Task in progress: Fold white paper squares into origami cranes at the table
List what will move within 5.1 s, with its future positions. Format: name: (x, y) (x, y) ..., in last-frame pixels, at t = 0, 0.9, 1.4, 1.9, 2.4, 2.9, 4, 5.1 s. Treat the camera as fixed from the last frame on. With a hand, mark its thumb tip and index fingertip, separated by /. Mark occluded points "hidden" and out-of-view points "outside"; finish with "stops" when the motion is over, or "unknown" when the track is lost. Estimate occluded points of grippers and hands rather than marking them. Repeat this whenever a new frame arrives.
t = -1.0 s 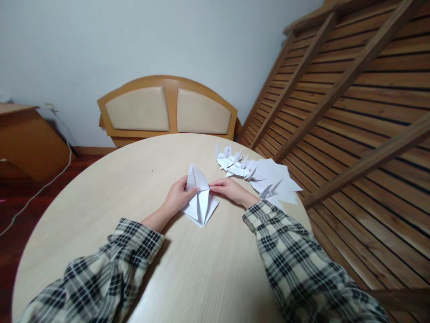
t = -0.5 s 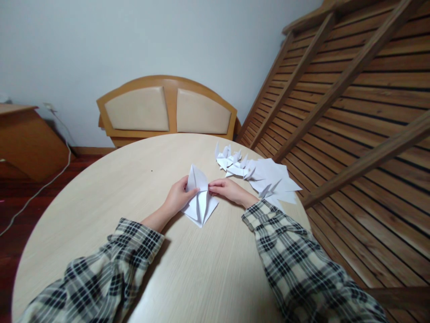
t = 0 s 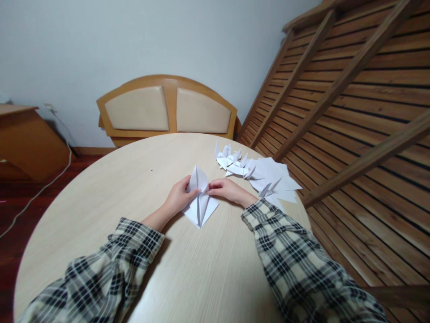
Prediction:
partly folded white paper crane: (200, 199) (201, 200) (201, 200) (201, 201) (198, 207) stops
left hand: (200, 190)/(199, 183) (200, 192)/(196, 175) (199, 192)/(198, 176) (199, 192)/(199, 179) (198, 180)/(199, 176) (197, 179)/(198, 178) (196, 177)/(200, 177) (202, 189)/(201, 180)
right hand: (206, 195)/(205, 195) (205, 194)/(205, 194) (207, 193)/(206, 193) (203, 191)/(204, 192) (202, 198)/(207, 200) (203, 201)/(208, 203) (201, 203)/(206, 203) (201, 200)/(204, 202)

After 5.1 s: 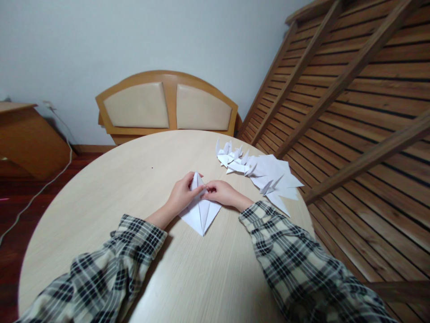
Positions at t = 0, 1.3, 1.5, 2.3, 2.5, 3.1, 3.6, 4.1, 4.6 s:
partly folded white paper crane: (200, 206) (200, 213) (200, 214) (199, 214) (199, 214) (199, 216) (199, 215) (203, 212) (205, 213)
left hand: (203, 186)/(202, 178) (207, 192)/(210, 178) (208, 192)/(210, 177) (207, 192)/(208, 175) (208, 193)/(209, 175) (208, 194)/(206, 173) (208, 194)/(206, 171) (207, 185)/(208, 193) (208, 188)/(205, 196)
right hand: (202, 197)/(205, 199) (202, 189)/(209, 191) (204, 186)/(206, 189) (204, 180)/(203, 183) (204, 178)/(203, 182) (205, 174)/(205, 178) (204, 174)/(205, 182) (208, 171)/(210, 177) (208, 171)/(210, 178)

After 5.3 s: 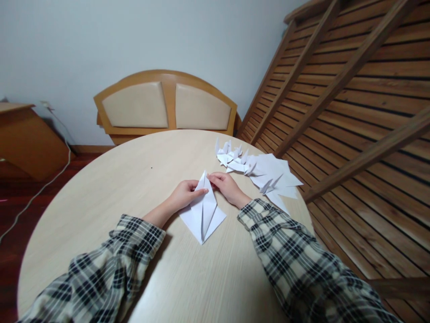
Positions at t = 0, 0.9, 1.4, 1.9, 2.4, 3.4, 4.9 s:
left hand: (209, 191)/(206, 194) (207, 185)/(205, 191) (208, 188)/(201, 196) (209, 189)/(204, 196) (205, 181)/(203, 190) (200, 176)/(199, 186) (197, 175)/(195, 181)
right hand: (207, 176)/(209, 185) (205, 178)/(206, 182) (205, 175)/(205, 179) (205, 173)/(205, 178) (203, 174)/(203, 178) (200, 182)/(207, 192) (200, 190)/(205, 194)

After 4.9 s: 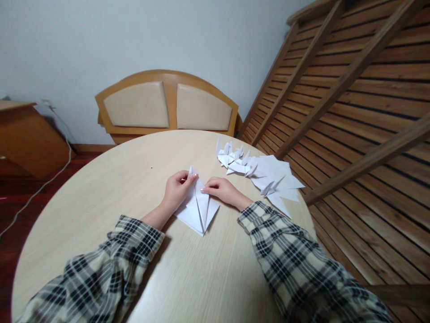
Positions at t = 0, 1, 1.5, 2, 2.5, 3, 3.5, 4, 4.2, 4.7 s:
partly folded white paper crane: (198, 205) (198, 196) (200, 195) (199, 195) (200, 195) (200, 197) (200, 201) (200, 207) stops
left hand: (197, 175)/(195, 182) (197, 177)/(196, 176) (200, 181)/(198, 184) (199, 180)/(198, 183) (200, 181)/(198, 185) (203, 183)/(200, 188) (205, 187)/(200, 192) (207, 193)/(200, 197) (208, 194)/(202, 197) (207, 187)/(202, 194)
right hand: (201, 191)/(205, 195) (203, 186)/(205, 189) (204, 186)/(201, 181) (205, 183)/(201, 179) (203, 185)/(204, 186) (205, 184)/(207, 188) (205, 183)/(209, 187) (205, 180)/(209, 185) (207, 178)/(208, 182) (210, 176)/(210, 178)

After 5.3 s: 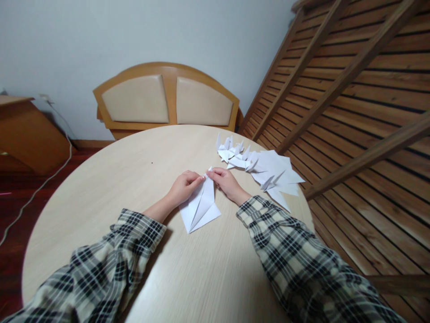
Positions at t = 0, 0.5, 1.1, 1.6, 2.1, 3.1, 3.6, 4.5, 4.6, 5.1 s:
partly folded white paper crane: (200, 204) (206, 198) (208, 190) (206, 186) (202, 176) (204, 181) (204, 182) (204, 185) stops
left hand: (205, 179)/(200, 189) (207, 180)/(200, 191) (203, 178)/(206, 175) (199, 175)/(201, 171) (193, 168)/(194, 168) (202, 174)/(195, 185) (202, 174)/(196, 184) (204, 179)/(203, 182) stops
right hand: (207, 171)/(211, 179) (214, 166)/(218, 173) (221, 160)/(225, 169) (221, 161)/(222, 167) (211, 168)/(213, 169) (207, 173)/(212, 171) (205, 174)/(204, 178) (205, 178)/(204, 180) stops

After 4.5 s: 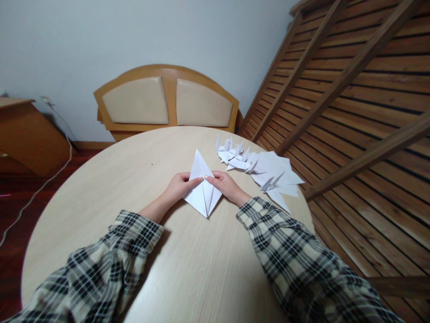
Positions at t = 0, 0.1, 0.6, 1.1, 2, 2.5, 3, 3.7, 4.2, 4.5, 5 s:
partly folded white paper crane: (203, 186) (203, 186) (203, 188) (201, 192) (202, 198) (202, 197) (207, 181) (207, 182) (210, 175) stops
left hand: (203, 180)/(202, 183) (203, 180)/(202, 182) (202, 177)/(202, 182) (198, 172)/(192, 185) (190, 166)/(197, 172) (186, 164)/(192, 163) (199, 172)/(199, 177) (202, 178)/(197, 186) (201, 174)/(198, 179) (207, 181)/(207, 178) (209, 187)/(202, 195)
right hand: (204, 178)/(203, 181) (204, 179)/(202, 181) (204, 180)/(203, 182) (202, 184)/(202, 187) (202, 189)/(204, 193) (202, 189)/(203, 192) (209, 173)/(207, 174) (207, 176)/(206, 177) (212, 169)/(211, 169) stops

